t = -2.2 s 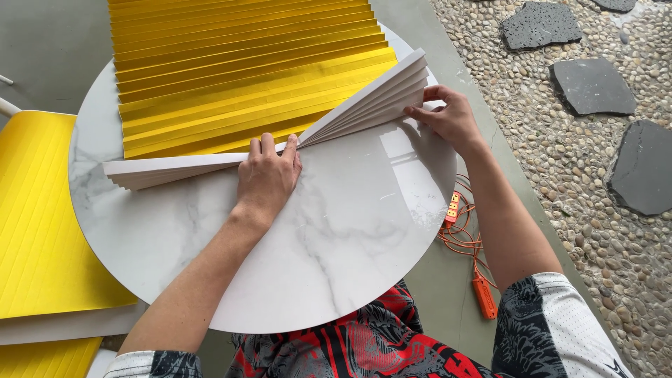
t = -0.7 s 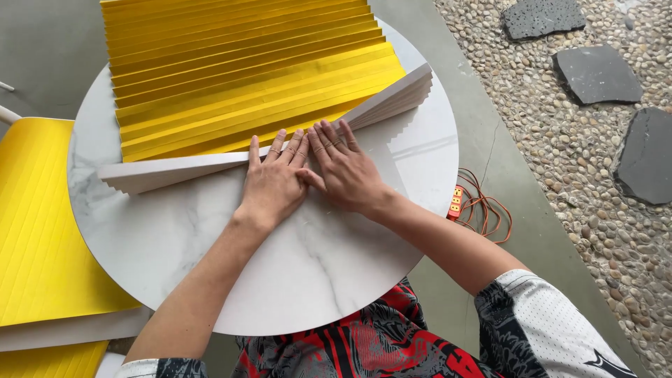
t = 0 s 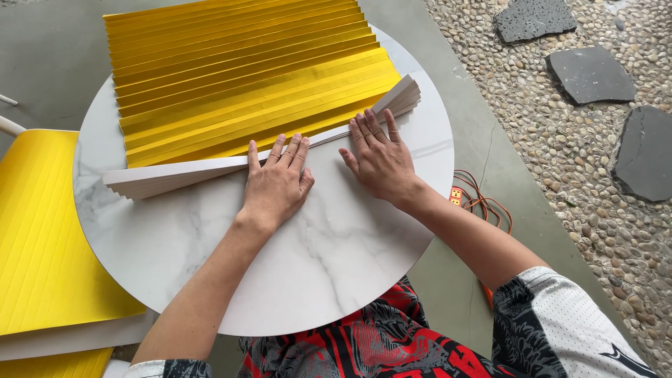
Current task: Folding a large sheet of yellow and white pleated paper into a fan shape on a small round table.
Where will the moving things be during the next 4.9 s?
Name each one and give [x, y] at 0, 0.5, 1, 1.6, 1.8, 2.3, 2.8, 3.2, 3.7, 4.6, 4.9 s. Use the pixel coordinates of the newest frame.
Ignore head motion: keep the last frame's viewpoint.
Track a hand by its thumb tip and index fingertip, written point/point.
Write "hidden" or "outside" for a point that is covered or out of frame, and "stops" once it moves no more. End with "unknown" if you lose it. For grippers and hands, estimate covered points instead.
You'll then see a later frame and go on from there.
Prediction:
yellow and white pleated paper sheet: [254, 90] [255, 87] [255, 86] [254, 90] [253, 85] [254, 85] [251, 79] [253, 80] [199, 19] [257, 120] [255, 119]
left hand: [307, 170]/[309, 141] [307, 171]/[309, 142] [308, 171]/[309, 143] [312, 173]/[309, 141] [313, 173]/[311, 142] [252, 193]/[232, 162] [260, 172]/[247, 149] [274, 155]/[283, 140] [258, 61]/[245, 27] [259, 182]/[259, 179] [257, 186]/[253, 182]
right hand: [339, 151]/[351, 126] [367, 137]/[379, 113] [303, 166]/[298, 134] [379, 130]/[393, 107] [360, 136]/[373, 113] [358, 139]/[374, 112] [352, 145]/[376, 109] [287, 139]/[289, 149] outside [291, 174]/[286, 161] [299, 171]/[299, 162]

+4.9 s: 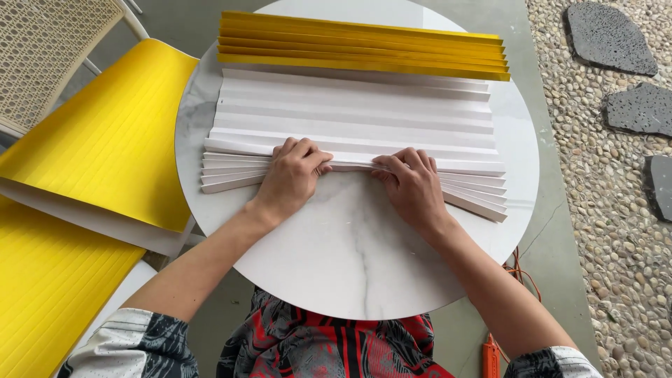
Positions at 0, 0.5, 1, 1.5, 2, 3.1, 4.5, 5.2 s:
yellow and white pleated paper sheet: [357, 105] [357, 91] [359, 91] [360, 85] [359, 90] [364, 86] [363, 87] [370, 86]
left hand: [331, 166]/[328, 161] [252, 163]/[249, 152] [318, 167]/[314, 164] [323, 141]/[313, 149] [345, 174]/[337, 163] [335, 147]/[335, 153] [338, 187]/[342, 153] [340, 140]/[315, 153]
right hand: [375, 169]/[378, 160] [397, 172]/[403, 163] [394, 167]/[396, 167] [390, 143]/[403, 156] [369, 168]/[375, 162] [377, 156]/[384, 150] [351, 181]/[353, 155] [355, 185]/[355, 158]

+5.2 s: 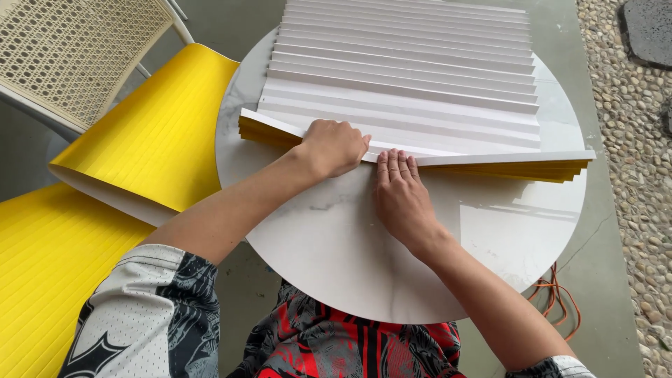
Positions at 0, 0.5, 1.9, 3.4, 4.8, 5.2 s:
yellow and white pleated paper sheet: [401, 86] [399, 83] [395, 86] [388, 86] stops
left hand: [369, 139]/[343, 152] [328, 133]/[306, 148] [324, 184]/[315, 147] [374, 192]/[384, 155] stops
right hand: [381, 185]/[383, 158] [381, 183]/[384, 157] [380, 181]/[380, 156] [427, 185]/[435, 159] [517, 183]/[521, 157] [513, 187]/[515, 164]

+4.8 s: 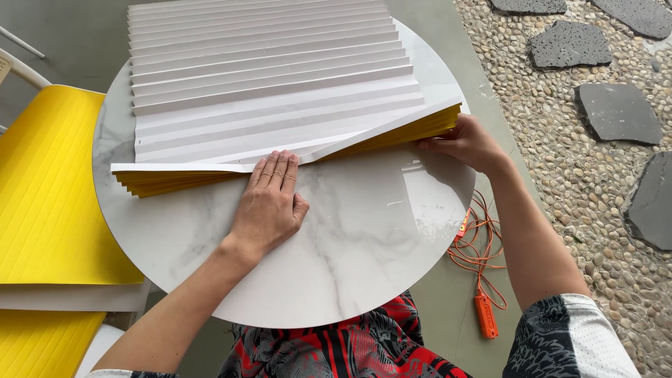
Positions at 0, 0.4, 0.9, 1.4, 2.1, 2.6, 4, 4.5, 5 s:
left hand: [297, 199]/[295, 159] [297, 199]/[295, 159] [296, 199]/[294, 159] [298, 198]/[295, 159] [303, 190]/[295, 155] [311, 186]/[309, 154] [311, 185]/[313, 152] [313, 184]/[321, 149] [316, 184]/[323, 150]
right hand: [423, 151]/[420, 125] [421, 155]/[417, 134] [421, 152]/[418, 130] [422, 142]/[426, 122] [440, 106]/[432, 84] [413, 142]/[423, 106] [423, 127]/[426, 116] [426, 136]/[431, 132] [431, 129]/[434, 120]

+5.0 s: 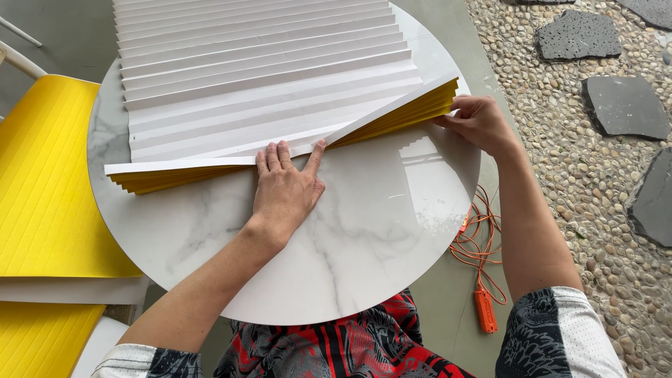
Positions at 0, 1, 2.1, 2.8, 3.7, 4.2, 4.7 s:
yellow and white pleated paper sheet: [268, 80] [268, 81] [262, 80] [266, 78] [272, 78] [262, 9] [275, 80]
left hand: [316, 177]/[323, 142] [322, 176]/[321, 144] [321, 178]/[320, 143] [294, 181]/[285, 147] [284, 156]/[297, 132] [317, 59]/outside [257, 166]/[267, 155]
right hand: [435, 122]/[438, 112] [332, 168]/[342, 134] [357, 152]/[363, 123] [350, 154]/[352, 121] [308, 159]/[309, 166] outside [302, 155]/[273, 149]

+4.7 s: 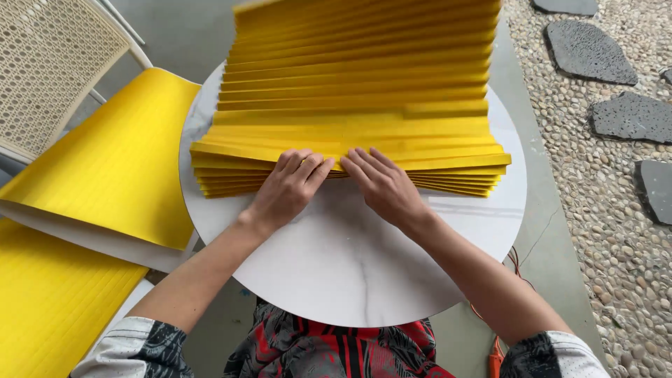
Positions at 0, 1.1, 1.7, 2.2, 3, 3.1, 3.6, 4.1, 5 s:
yellow and white pleated paper sheet: [355, 103] [348, 118] [348, 117] [349, 118] [349, 111] [351, 114] [353, 123] stops
left hand: [321, 172]/[332, 164] [277, 191]/[271, 174] [310, 186]/[306, 184] [333, 190]/[329, 188] [332, 165]/[332, 181] [334, 170]/[333, 183] [337, 188]/[340, 186] [339, 190]/[324, 192] [316, 172]/[289, 194]
right hand: [361, 171]/[339, 160] [397, 202]/[398, 179] [372, 184]/[373, 183] [361, 188]/[364, 184] [368, 170]/[365, 176] [370, 176]/[369, 181] [363, 194]/[368, 192] [353, 198]/[355, 191] [353, 206]/[361, 185]

